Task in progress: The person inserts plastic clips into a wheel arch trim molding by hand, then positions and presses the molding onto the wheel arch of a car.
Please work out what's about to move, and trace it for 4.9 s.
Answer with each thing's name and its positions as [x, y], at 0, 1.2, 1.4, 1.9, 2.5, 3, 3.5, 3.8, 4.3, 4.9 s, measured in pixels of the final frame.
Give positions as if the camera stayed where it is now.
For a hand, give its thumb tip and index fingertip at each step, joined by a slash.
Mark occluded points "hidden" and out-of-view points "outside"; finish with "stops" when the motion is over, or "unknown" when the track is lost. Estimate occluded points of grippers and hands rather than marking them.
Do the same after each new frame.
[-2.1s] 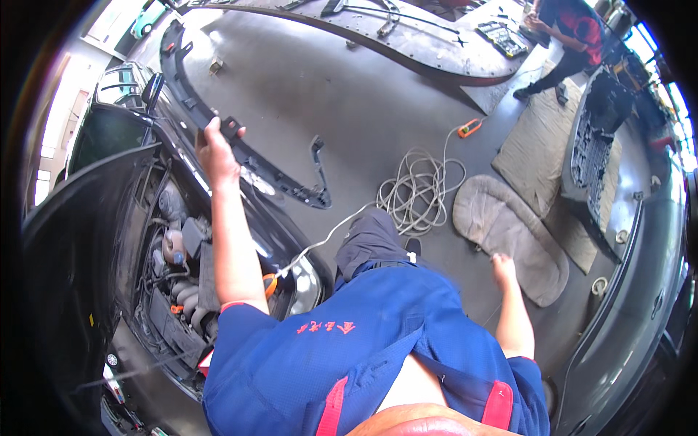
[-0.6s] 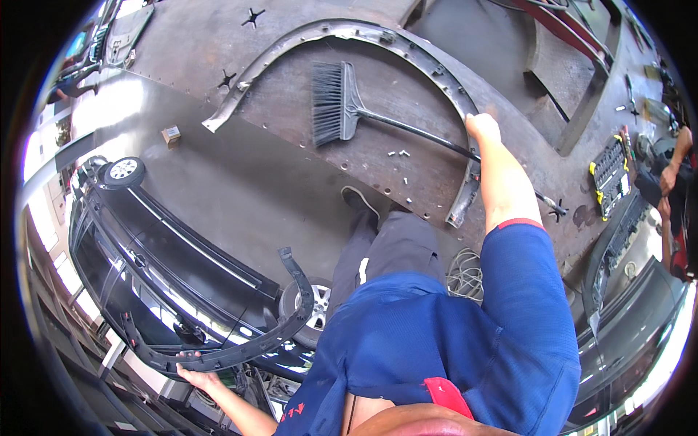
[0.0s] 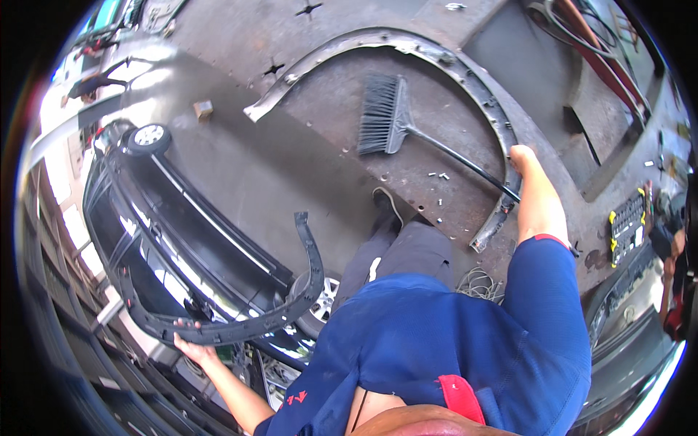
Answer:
black wheel arch trim molding: [202, 335] [216, 336] [217, 332] [209, 327] [200, 333] [197, 352] [198, 350] [198, 345] [202, 342] [205, 346]
left hand: [175, 333]/[175, 321] [191, 334]/[190, 320] [193, 330]/[192, 315] [187, 326]/[188, 312] [177, 334]/[176, 316] [189, 365]/[182, 332] [194, 356]/[192, 340] [195, 351]/[192, 334] [198, 351]/[195, 328] [207, 358]/[202, 329]
right hand: [512, 156]/[512, 162] [526, 152]/[529, 156] [526, 153]/[531, 154] [525, 150]/[527, 154] [478, 125]/[480, 129] [191, 356]/[186, 340] [185, 355]/[183, 347] [185, 349]/[182, 341] [187, 352]/[190, 340] [193, 352]/[201, 345]

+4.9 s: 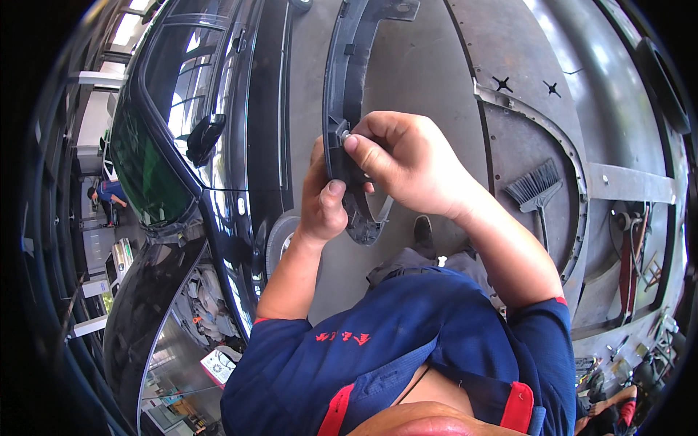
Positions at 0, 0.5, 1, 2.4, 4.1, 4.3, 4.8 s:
black wheel arch trim molding: [340, 163] [312, 170] [294, 179] [224, 335] [231, 351] [241, 362] [264, 379]
small white plastic clip: [345, 135] hidden hidden hidden hidden hidden [218, 393]
small white plastic clip: hidden hidden hidden [293, 331] [268, 352] [277, 357] [298, 365]
left hand: [336, 179]/[354, 143] [315, 191]/[323, 149] [302, 203]/[304, 161] [169, 349]/[178, 291] [197, 371]/[194, 332] [213, 387]/[204, 354] [239, 407]/[230, 375]
right hand: [347, 146]/[358, 156] [313, 144]/[324, 173] [301, 152]/[304, 177] [291, 330]/[285, 327] [263, 329]/[267, 333] [285, 340]/[272, 341] [302, 357]/[291, 361]

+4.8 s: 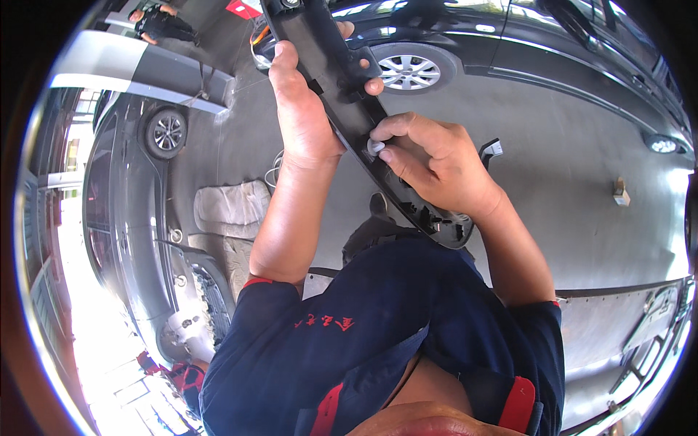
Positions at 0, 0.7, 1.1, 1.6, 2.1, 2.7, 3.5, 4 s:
black wheel arch trim molding: [338, 85] [255, 133] [223, 161] [223, 168] [233, 161] [239, 168] [202, 154] [186, 118]
small white plastic clip: [291, 2] [199, 101] [175, 147] [184, 154] [193, 147] [200, 155] [180, 153] [166, 118]
small white plastic clip: [375, 146] [303, 158] [249, 165] [238, 170] [249, 160] [255, 165] [220, 151] [197, 115]
left hand: [271, 44]/[330, 22] [204, 126]/[240, 107] [181, 159]/[206, 145] [187, 166]/[210, 156] [197, 159]/[219, 148] [202, 167]/[224, 154] [183, 159]/[198, 151] [168, 119]/[179, 117]
right hand: [389, 151]/[384, 136] [311, 161]/[304, 151] [259, 167]/[248, 159] [249, 168]/[232, 167] [257, 162]/[246, 158] [264, 166]/[254, 162] [237, 158]/[251, 147] [214, 116]/[227, 112]

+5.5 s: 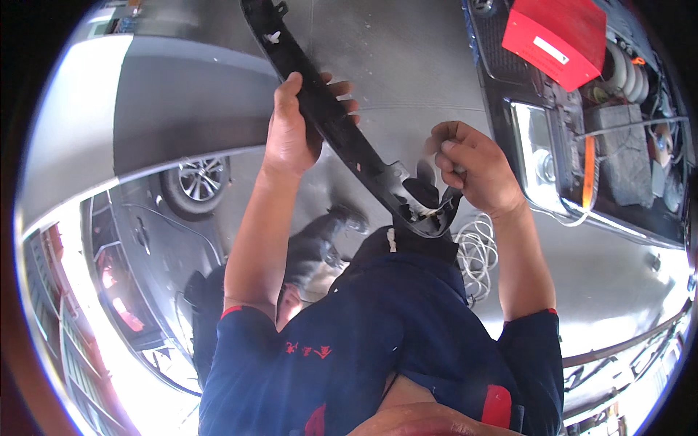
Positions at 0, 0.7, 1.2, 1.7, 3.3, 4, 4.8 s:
black wheel arch trim molding: [316, 100] outside outside hidden hidden hidden hidden
small white plastic clip: [273, 37] outside hidden hidden hidden hidden hidden
left hand: [290, 74]/[333, 77] outside unknown
right hand: [449, 148]/[431, 138] outside outside unknown

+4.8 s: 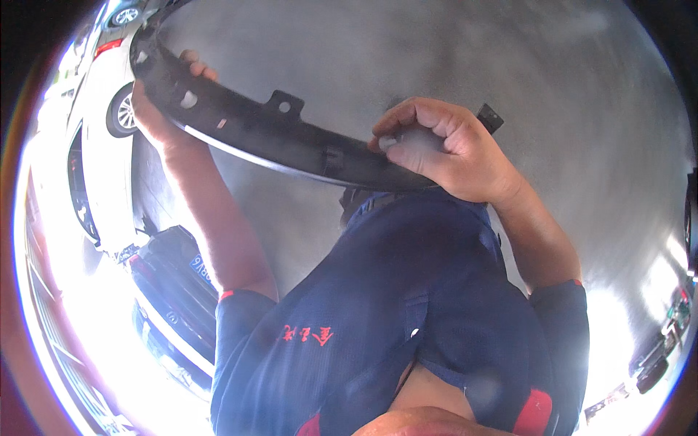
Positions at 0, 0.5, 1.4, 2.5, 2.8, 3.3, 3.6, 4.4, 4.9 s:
black wheel arch trim molding: [185, 98] [200, 58] [216, 7] outside outside hidden hidden hidden hidden
small white plastic clip: [189, 99] [208, 63] [217, 4] outside outside hidden hidden hidden hidden
small white plastic clip: [387, 142] [330, 122] [323, 44] outside outside outside outside outside hidden
left hand: [141, 74]/[176, 48] [156, 34]/[199, 14] outside unknown
right hand: [392, 146]/[381, 132] [343, 120]/[333, 113] [341, 42]/[331, 34] outside outside unknown

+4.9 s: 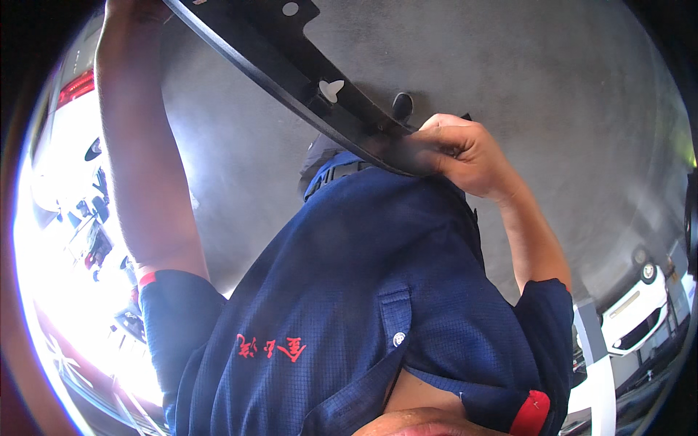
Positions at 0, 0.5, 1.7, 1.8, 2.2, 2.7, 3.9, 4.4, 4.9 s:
black wheel arch trim molding: [224, 16] [236, 25] outside outside outside hidden hidden hidden hidden
small white plastic clip: [330, 90] [347, 99] [338, 67] [356, 47] outside outside hidden hidden hidden
small white plastic clip: hidden hidden [420, 113] [431, 92] [456, 0] outside hidden hidden hidden
right hand: [419, 162]/[408, 144] [426, 164]/[416, 151] [489, 100]/[477, 113] [505, 80]/[494, 89] [531, 66]/[523, 68] [436, 66]/[435, 70] outside unknown

